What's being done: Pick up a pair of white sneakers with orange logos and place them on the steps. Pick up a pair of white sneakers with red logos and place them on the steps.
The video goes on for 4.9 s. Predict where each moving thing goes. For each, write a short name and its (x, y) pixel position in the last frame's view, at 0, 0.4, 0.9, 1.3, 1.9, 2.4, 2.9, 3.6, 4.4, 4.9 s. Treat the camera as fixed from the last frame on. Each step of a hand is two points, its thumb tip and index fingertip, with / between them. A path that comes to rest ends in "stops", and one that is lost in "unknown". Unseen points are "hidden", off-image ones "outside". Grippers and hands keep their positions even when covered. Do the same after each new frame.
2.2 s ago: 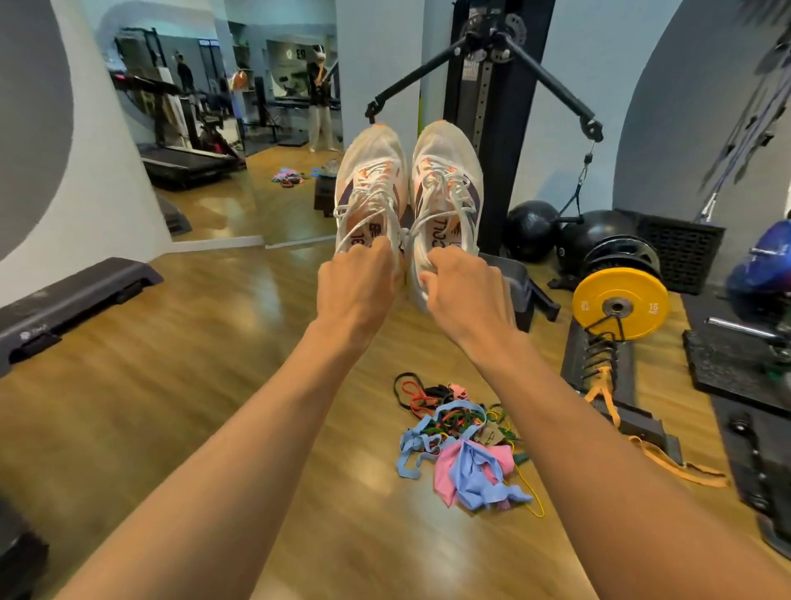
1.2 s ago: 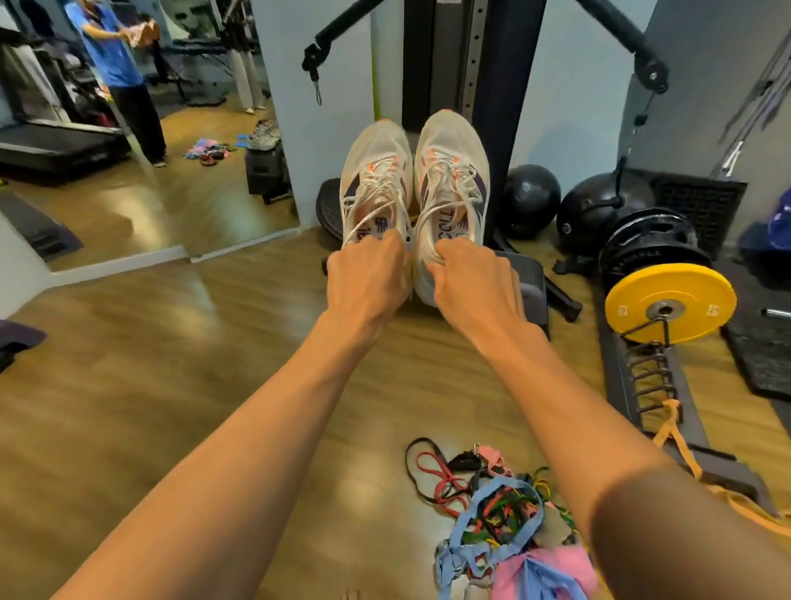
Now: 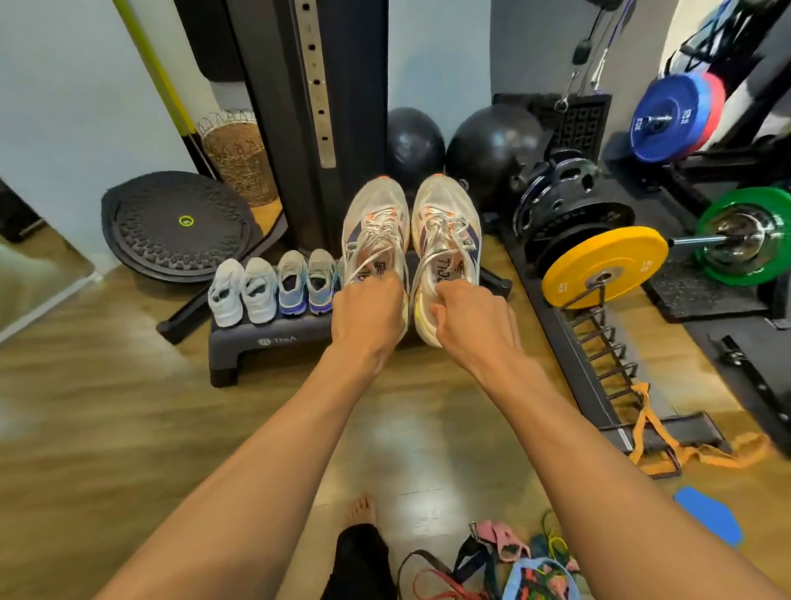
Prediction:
white sneaker with orange accents and navy stripe: (376, 241) (401, 170) (444, 175) (435, 218) (417, 246) (415, 247) (428, 227) (428, 227) hidden hidden
white sneaker with orange accents and navy stripe: (446, 241) (450, 192) (470, 189) (457, 228) (436, 254) (436, 255) (442, 244) (442, 244) hidden hidden
left hand: (392, 298)/(386, 284) (415, 232)/(412, 226) (449, 228)/(444, 223) (439, 258)/(437, 255) (421, 280)/(421, 276) (419, 284)/(416, 278) (430, 234)/(423, 234) outside unknown
right hand: (434, 296)/(438, 302) (441, 239)/(444, 241) (472, 225)/(471, 225) (457, 253)/(458, 257) (439, 282)/(437, 281) (435, 281)/(437, 281) (435, 239)/(435, 237) (560, 11)/(561, 7) unknown

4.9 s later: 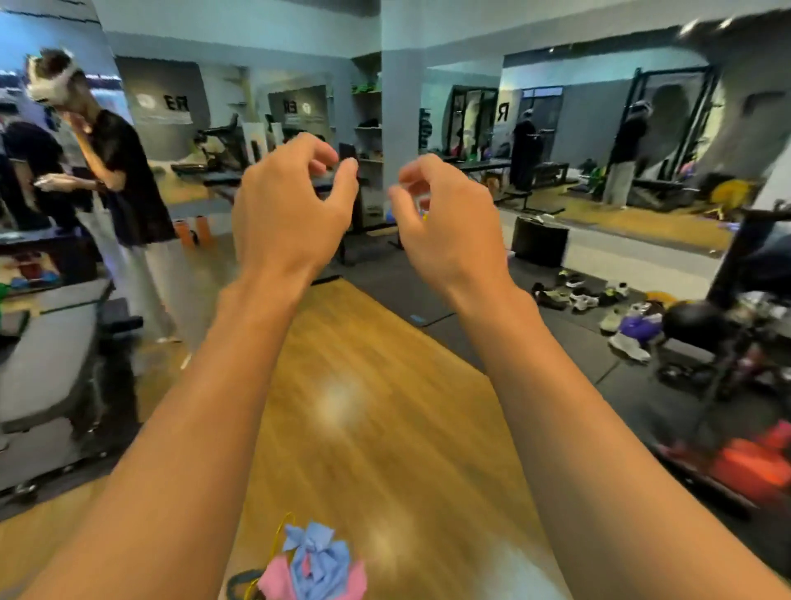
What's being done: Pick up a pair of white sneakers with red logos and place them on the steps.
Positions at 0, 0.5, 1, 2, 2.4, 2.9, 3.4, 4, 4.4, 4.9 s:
left hand: (351, 149)/(338, 160) (585, 143)/(573, 149) (613, 154)/(609, 157) (587, 138)/(586, 140) (589, 144)/(587, 146) (579, 146)/(578, 148) (581, 145)/(581, 147) (595, 156)/(594, 159) (599, 159)/(599, 162) (624, 171)/(625, 173)
right hand: (392, 181)/(395, 179) (605, 168)/(603, 171) (637, 165)/(636, 167) (600, 144)/(600, 146) (597, 148)/(598, 151) (586, 150)/(586, 152) (587, 150)/(587, 153) (599, 159)/(599, 161) (603, 164)/(604, 166) (627, 174)/(628, 177)

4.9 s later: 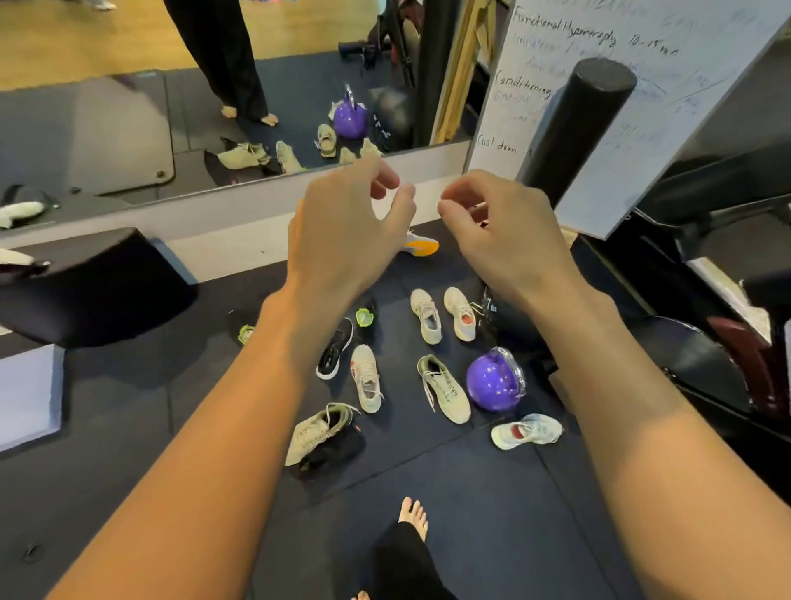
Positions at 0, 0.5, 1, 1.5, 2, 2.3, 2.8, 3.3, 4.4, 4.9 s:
white sneaker with red logo: (366, 377) (366, 377) (366, 377) (366, 377) (366, 377) (366, 373) (373, 365) (388, 307) (389, 275) (378, 153)
white sneaker with red logo: (426, 315) (426, 315) (426, 315) (426, 315) (426, 315) (426, 315) (426, 315) (426, 315) (427, 285) (443, 157)
left hand: (408, 177)/(402, 178) (406, 177)/(404, 183) (385, 277)/(383, 281) (398, 345)/(395, 346) (382, 367)/(379, 369) (386, 383)/(374, 389) (389, 380)/(384, 379) (399, 338)/(395, 336) (399, 308)/(396, 309) (410, 209)/(399, 216)
right hand: (441, 194)/(439, 195) (438, 184)/(436, 188) (415, 278)/(413, 281) (409, 346)/(408, 345) (392, 357)/(391, 351) (386, 367)/(386, 360) (388, 357)/(388, 352) (412, 328)/(413, 322) (422, 307)/(425, 302) (440, 202)/(445, 199)

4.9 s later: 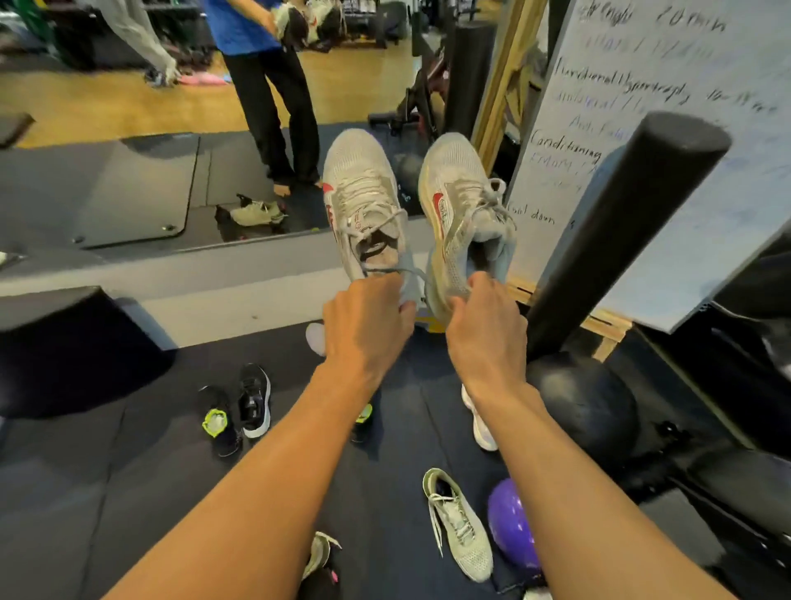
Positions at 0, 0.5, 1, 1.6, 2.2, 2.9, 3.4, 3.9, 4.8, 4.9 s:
white sneaker with red logo: (465, 220) outside hidden hidden hidden hidden hidden hidden hidden hidden

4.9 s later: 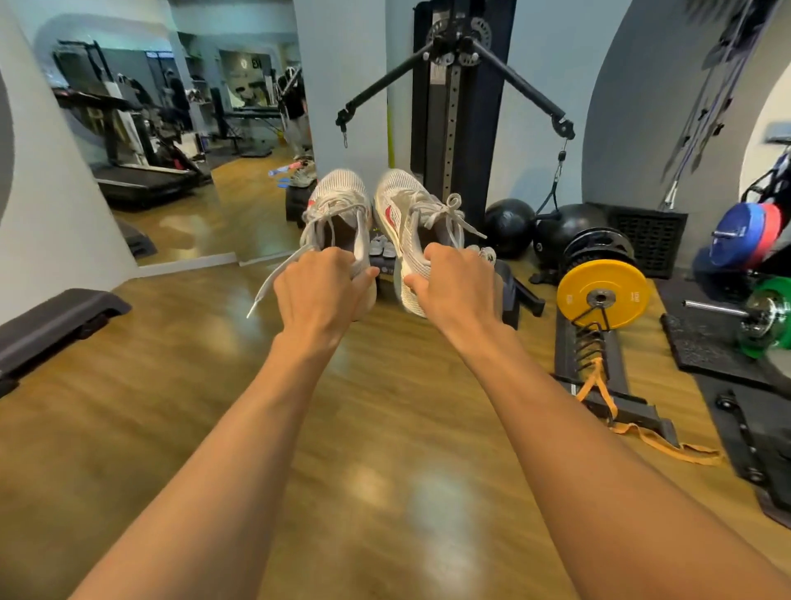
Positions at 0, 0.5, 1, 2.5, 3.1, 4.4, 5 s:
white sneaker with red logo: (337, 225) (367, 166) (368, 153) (360, 175) (384, 197) (366, 285) (374, 293)
white sneaker with red logo: (414, 230) (404, 168) (394, 154) (375, 174) (399, 195) (378, 282) (383, 293)
left hand: (375, 265)/(347, 283) (386, 196)/(372, 206) (382, 174)/(370, 181) (369, 186)/(361, 188) (390, 206)/(383, 206) (369, 289)/(365, 291) (377, 300)/(374, 302)
right hand: (403, 271)/(422, 262) (399, 201)/(410, 195) (390, 178)/(399, 178) (372, 186)/(379, 187) (393, 203)/(399, 204) (374, 289)/(374, 284) (380, 302)/(380, 300)

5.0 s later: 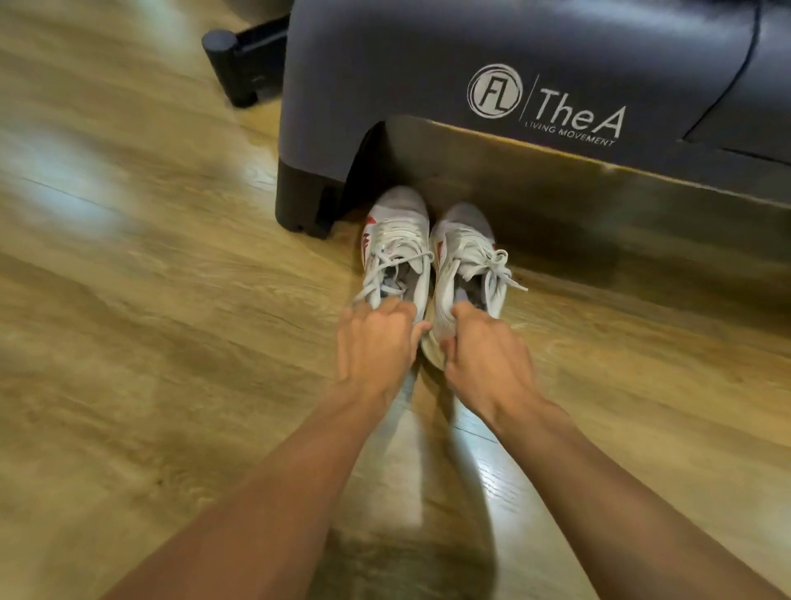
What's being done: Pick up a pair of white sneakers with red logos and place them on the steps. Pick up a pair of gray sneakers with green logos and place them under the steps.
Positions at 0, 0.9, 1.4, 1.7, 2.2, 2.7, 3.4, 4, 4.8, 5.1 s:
white sneaker with red logo: (397, 254) (402, 161) (399, 164) (401, 153) hidden hidden hidden hidden hidden hidden
white sneaker with red logo: (466, 270) (453, 182) (450, 183) (450, 169) hidden hidden hidden hidden hidden hidden
left hand: (427, 316)/(403, 313) (381, 203)/(381, 193) (398, 209)/(390, 197) (412, 192)/(408, 176) outside unknown
right hand: (450, 338)/(450, 325) (424, 224)/(426, 208) (424, 225)/(427, 216) (416, 206)/(426, 192) outside unknown

